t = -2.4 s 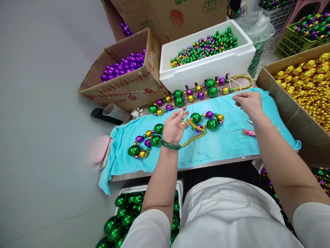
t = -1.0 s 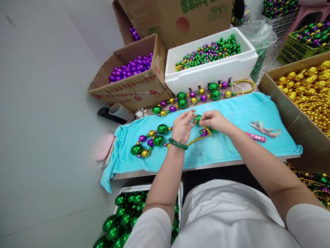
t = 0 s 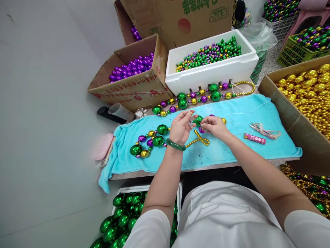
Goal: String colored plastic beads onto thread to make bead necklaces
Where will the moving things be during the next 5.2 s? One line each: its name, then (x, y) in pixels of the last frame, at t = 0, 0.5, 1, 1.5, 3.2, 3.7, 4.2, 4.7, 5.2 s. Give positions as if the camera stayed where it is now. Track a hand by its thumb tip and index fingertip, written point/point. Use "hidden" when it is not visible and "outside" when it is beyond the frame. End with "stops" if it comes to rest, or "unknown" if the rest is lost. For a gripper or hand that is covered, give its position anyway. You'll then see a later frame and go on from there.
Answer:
green, purple and gold bead necklace: (171, 130) (174, 130) (174, 130) (173, 130) hidden hidden (193, 124) (165, 125) (165, 125)
left hand: (192, 113)/(191, 114) (199, 119)/(199, 121) (208, 124)/(210, 126) (209, 130)/(210, 132) unknown
right hand: (201, 125)/(202, 125) (212, 116)/(214, 117) (206, 124)/(211, 124) (213, 121)/(214, 122) unknown

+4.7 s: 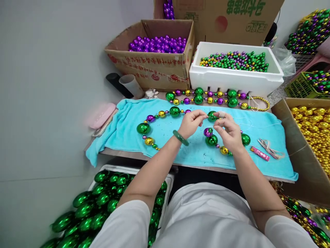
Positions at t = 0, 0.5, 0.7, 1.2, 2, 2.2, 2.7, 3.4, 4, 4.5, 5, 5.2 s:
left hand: (206, 115)/(207, 119) (201, 125)/(202, 127) (203, 126)/(202, 128) (200, 121)/(201, 125) (195, 115)/(196, 121) (193, 115)/(194, 121) (196, 130)/(201, 124) (196, 120)/(197, 122) (196, 124)/(197, 120) (198, 129)/(202, 125) (197, 129)/(198, 132) (196, 131)/(195, 135)
right hand: (214, 126)/(214, 128) (201, 122)/(202, 124) (200, 122)/(201, 124) (202, 123)/(202, 124) (196, 126)/(195, 123) (196, 125)/(194, 123) (200, 134)/(200, 134) (199, 123)/(199, 125) (196, 132)/(198, 133) (198, 128)/(199, 128) (202, 128)/(201, 131) (204, 128)/(203, 131)

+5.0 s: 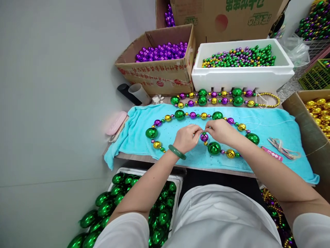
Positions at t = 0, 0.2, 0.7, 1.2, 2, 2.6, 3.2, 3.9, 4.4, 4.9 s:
left hand: (201, 131)/(203, 134) (200, 133)/(200, 137) (200, 127)/(198, 130) (203, 135)/(201, 137) (199, 133)/(203, 135) (200, 132)/(200, 133) (206, 134)/(204, 138) (207, 135)/(205, 139) (208, 133)/(206, 137) (209, 132)/(207, 136)
right hand: (206, 130)/(206, 133) (208, 129)/(208, 133) (202, 138)/(200, 140) (201, 141)/(200, 141) (203, 139)/(199, 137) (213, 136)/(213, 137) (219, 139)/(220, 139) (212, 132)/(219, 132) (215, 130)/(219, 128) (216, 130)/(222, 129)

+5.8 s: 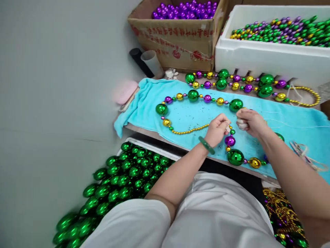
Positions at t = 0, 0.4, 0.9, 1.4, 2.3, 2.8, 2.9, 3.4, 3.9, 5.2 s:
left hand: (229, 121)/(226, 125) (228, 126)/(224, 129) (225, 121)/(223, 125) (225, 119)/(223, 124) (224, 127)/(221, 129) (227, 136)/(227, 136) (228, 137)/(227, 138) (228, 135)/(226, 138) (230, 134)/(226, 136) (222, 130)/(221, 132)
right hand: (234, 117)/(240, 117) (230, 122)/(235, 124) (227, 129)/(231, 134) (227, 128)/(240, 132) (231, 129)/(237, 133) (232, 133)/(235, 137) (232, 134)/(236, 137) (233, 131)/(237, 134) (231, 134)/(231, 135) (227, 134)/(217, 127)

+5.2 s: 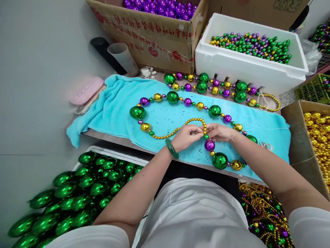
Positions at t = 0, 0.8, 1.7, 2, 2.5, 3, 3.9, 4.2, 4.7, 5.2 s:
left hand: (203, 135)/(202, 137) (201, 135)/(202, 137) (202, 140)/(204, 143) (200, 138)/(200, 141) (206, 131)/(203, 134) (201, 129)/(200, 131) (206, 131)/(206, 128) (206, 130)/(206, 133) (208, 129)/(208, 131) (210, 129)/(209, 132)
right hand: (208, 139)/(198, 132) (207, 135)/(208, 135) (208, 125)/(213, 127) (208, 124)/(213, 126) (207, 125)/(212, 126) (207, 125)/(212, 126) (205, 127)/(209, 129) (214, 116)/(212, 122) (215, 122)/(213, 118) (206, 123)/(203, 120)

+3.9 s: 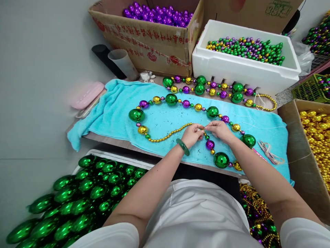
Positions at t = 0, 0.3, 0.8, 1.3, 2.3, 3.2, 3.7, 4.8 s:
right hand: (203, 127)/(208, 129) (211, 117)/(210, 123) (212, 123)/(211, 119) (204, 123)/(201, 121) (211, 127)/(207, 123) (207, 137)/(205, 137) (208, 130)/(205, 129) (210, 131)/(209, 133)

